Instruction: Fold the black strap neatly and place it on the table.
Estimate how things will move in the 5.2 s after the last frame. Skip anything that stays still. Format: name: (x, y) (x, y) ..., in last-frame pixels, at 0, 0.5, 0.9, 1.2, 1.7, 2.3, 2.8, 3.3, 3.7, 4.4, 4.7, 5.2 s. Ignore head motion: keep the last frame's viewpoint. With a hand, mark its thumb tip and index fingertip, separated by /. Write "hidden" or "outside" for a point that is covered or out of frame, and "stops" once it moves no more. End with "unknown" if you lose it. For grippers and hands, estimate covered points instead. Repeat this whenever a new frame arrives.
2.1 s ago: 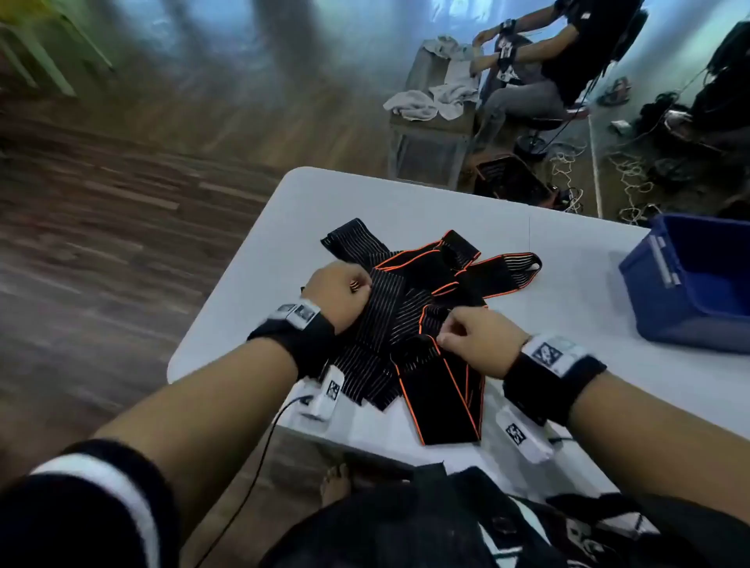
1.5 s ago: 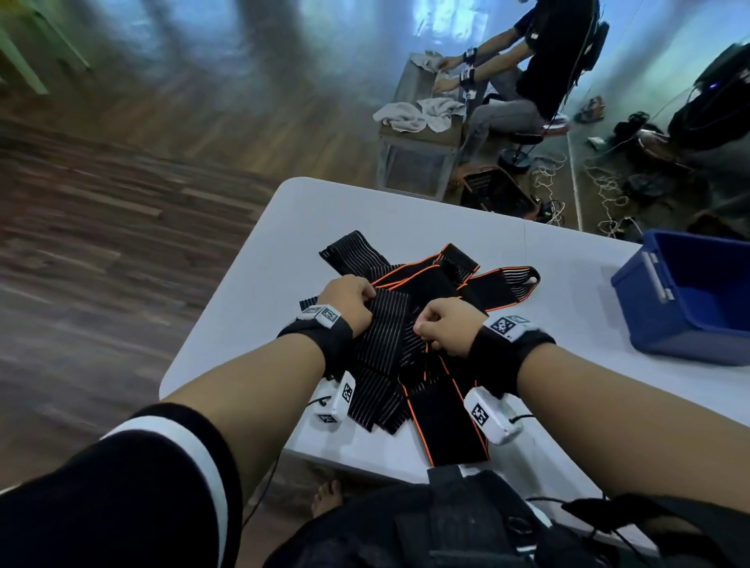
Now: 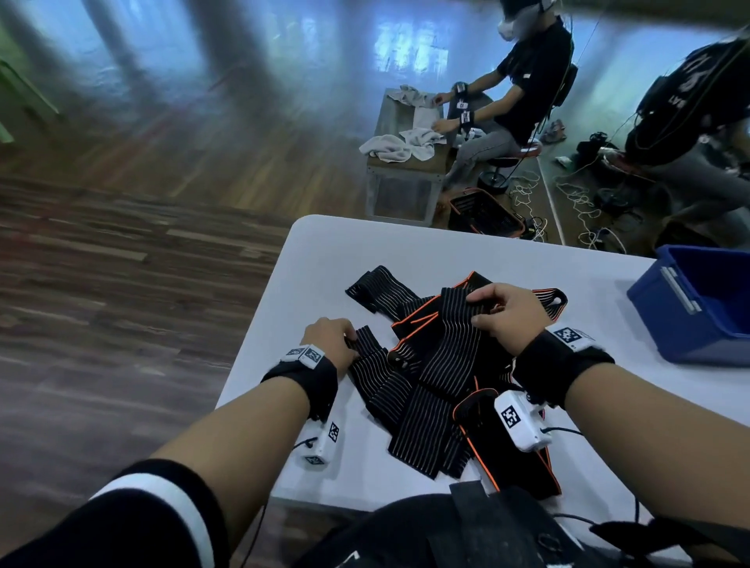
black strap with white stripes: (424, 404) (439, 329) (564, 161) outside outside outside (672, 342) (626, 385) (629, 381) (625, 383) (634, 380) (640, 385)
left hand: (355, 354)/(354, 343) (395, 175)/(416, 172) outside outside outside outside (650, 220)/(672, 195) (587, 288)/(602, 272) (604, 286)/(599, 280) (634, 496)/(632, 460) (641, 487)/(635, 458) (640, 461)/(640, 458)
right hand: (474, 320)/(468, 303) (498, 196)/(495, 182) (611, 29)/outside outside outside outside (680, 465)/(676, 436) (684, 499)/(681, 464) (699, 519)/(675, 458) (690, 499)/(667, 468) (686, 484)/(678, 479) (682, 466)/(698, 479)

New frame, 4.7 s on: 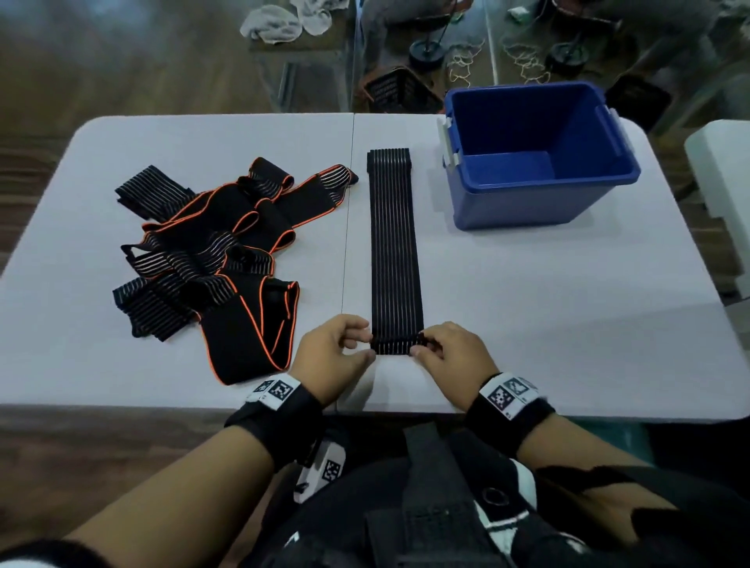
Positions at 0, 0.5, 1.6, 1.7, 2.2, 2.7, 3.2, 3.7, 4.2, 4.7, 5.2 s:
black strap with white stripes: (395, 252) (395, 256) (393, 248) (393, 253) (396, 254) (394, 251) (391, 266) (394, 269) (396, 263) (396, 274) (396, 275)
left hand: (371, 353)/(368, 328) (372, 330)/(369, 327) (375, 336)/(377, 321) (370, 327)/(365, 332) (372, 319)/(369, 306) (372, 325)/(376, 296) (378, 301)/(363, 331) (369, 312)/(380, 297) (370, 308)/(376, 302) (376, 302)/(359, 327) (364, 309)/(379, 284)
right hand: (414, 346)/(417, 342) (415, 330)/(426, 339) (418, 320)/(416, 319) (417, 316)/(416, 315) (417, 308)/(414, 303) (418, 315)/(411, 305) (419, 303)/(429, 333) (402, 333)/(417, 308) (431, 307)/(422, 316) (414, 309)/(437, 328) (414, 334)/(414, 295)

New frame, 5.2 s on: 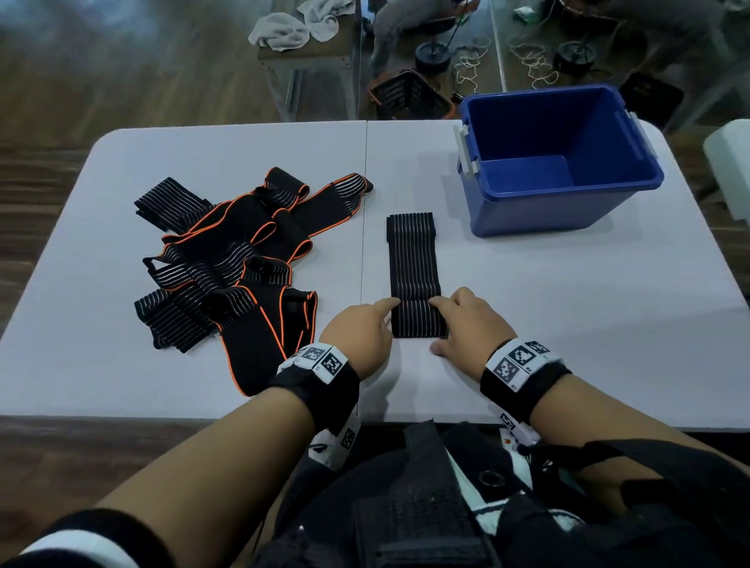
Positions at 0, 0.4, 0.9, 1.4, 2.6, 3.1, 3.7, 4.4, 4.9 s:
black strap with white stripes: (415, 283) (419, 275) (419, 291) (419, 280) (409, 281) (404, 306) (443, 292) (516, 260) (516, 260)
left hand: (383, 319)/(397, 293) (393, 299)/(396, 297) (404, 307)/(390, 297) (401, 304)/(400, 285) (414, 312)/(387, 251) (415, 318)/(400, 295) (428, 294)/(414, 286) (469, 285)/(458, 274) (298, 320)/(294, 310)
right hand: (434, 343)/(433, 304) (444, 301)/(450, 321) (447, 302)/(450, 293) (435, 303)/(438, 300) (424, 304)/(412, 267) (412, 309)/(419, 273) (462, 294)/(474, 291) (530, 304)/(535, 293) (370, 311)/(368, 298)

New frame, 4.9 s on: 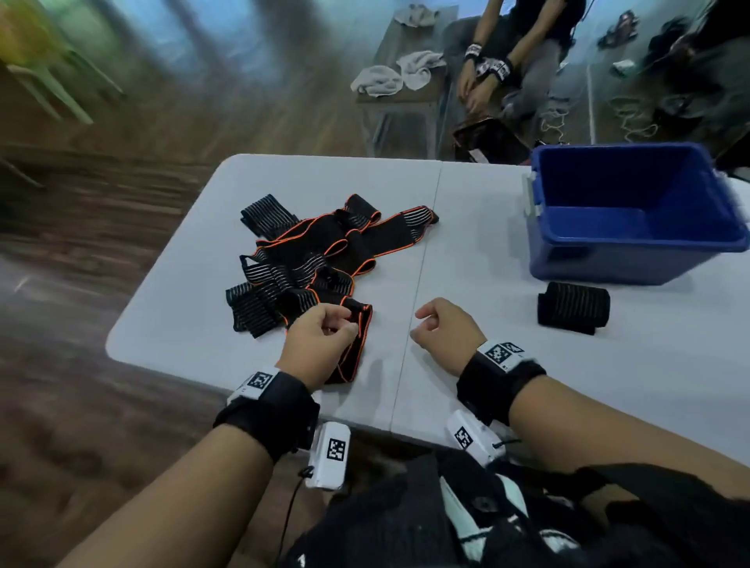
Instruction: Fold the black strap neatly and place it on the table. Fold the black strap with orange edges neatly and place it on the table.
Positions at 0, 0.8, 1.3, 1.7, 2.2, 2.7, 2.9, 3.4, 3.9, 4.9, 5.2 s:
black strap with orange edges: (349, 334) (283, 346) (312, 328) (324, 327) (279, 179) (284, 148) (287, 136) (332, 122) (316, 153) (395, 200) (407, 256)
left hand: (352, 326)/(350, 316) (303, 306)/(311, 296) (319, 266)/(325, 253) (333, 256)/(332, 255) (312, 72)/(302, 55) outside (358, 10)/outside (393, 117)/(350, 62) (410, 109)/(366, 72) (439, 160)/(445, 108) (439, 172)/(438, 133)
right hand: (417, 329)/(417, 318) (325, 311)/(324, 291) (377, 298)/(376, 276) (408, 283)/(412, 271) (424, 109)/(418, 95) (405, 47)/outside (423, 33)/outside (464, 6)/outside outside (449, 223)/(447, 180) (407, 340)/(416, 299)

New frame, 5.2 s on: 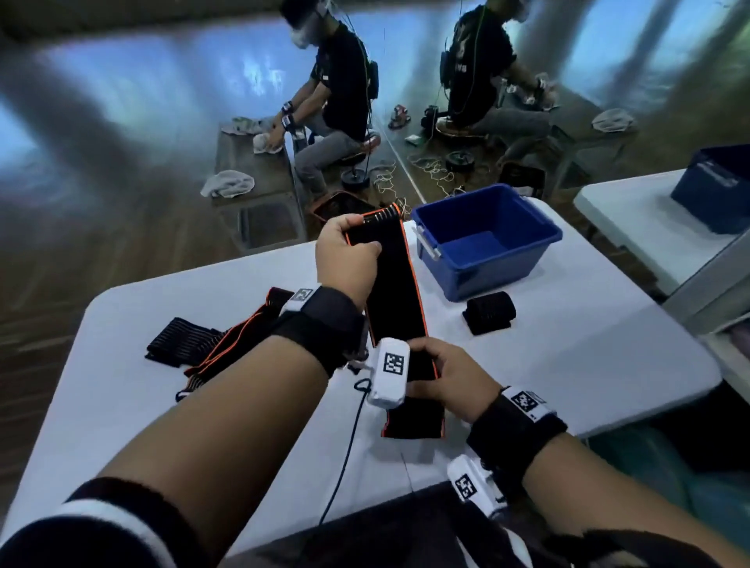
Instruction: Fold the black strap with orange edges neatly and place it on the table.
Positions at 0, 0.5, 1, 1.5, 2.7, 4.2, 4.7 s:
black strap with orange edges: (398, 319) (419, 370) (412, 359) (411, 356) (410, 352) (415, 356) (418, 368)
left hand: (377, 248)/(366, 219) (388, 310)/(389, 293) (364, 313)/(365, 297) (413, 457)/(421, 430) (409, 431)/(420, 409) (415, 414)/(420, 397) (419, 393)/(419, 413)
right hand: (405, 394)/(396, 354) (459, 431)/(444, 410) (492, 415)/(465, 408) (477, 433)/(459, 408) (465, 406)/(442, 395) (454, 402)/(447, 376) (444, 370)/(468, 383)

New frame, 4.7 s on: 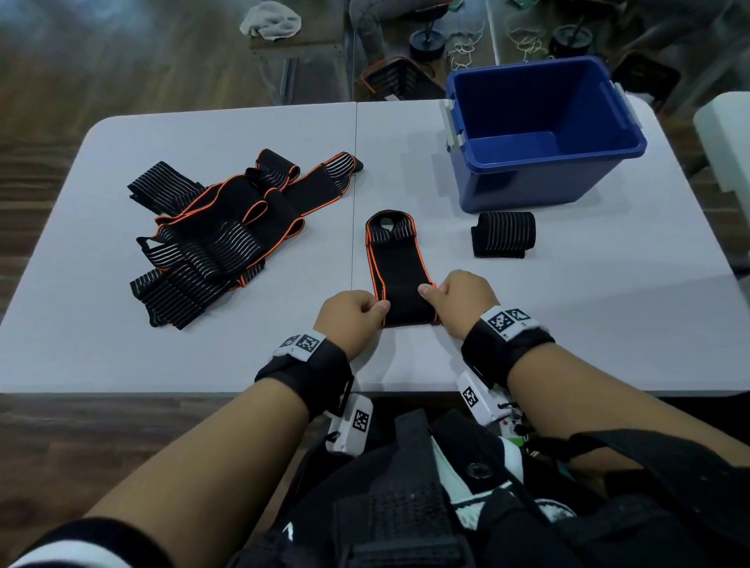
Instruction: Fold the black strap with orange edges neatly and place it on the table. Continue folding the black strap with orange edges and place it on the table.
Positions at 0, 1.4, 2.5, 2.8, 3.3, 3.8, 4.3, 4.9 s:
black strap with orange edges: (400, 275) (402, 285) (429, 262) (443, 236) (449, 233) (449, 233) (449, 233) hidden
black strap with white stripes: (183, 292) (183, 292) (183, 292) (183, 292) (183, 292) (183, 292) (163, 290) (159, 299)
left hand: (384, 300)/(379, 320) (376, 277)/(368, 295) (409, 259)/(403, 253) (424, 246)/(419, 236) (304, 262)/(299, 252) (159, 276)/(156, 266) (146, 295)/(146, 292) (142, 301)/(140, 303)
right hand: (422, 283)/(444, 304) (417, 269)/(435, 293) (456, 267)/(460, 263) (470, 255)/(475, 232) (387, 244)/(392, 233) (257, 253)/(258, 250) (180, 247)/(174, 244) (151, 231)/(163, 237)

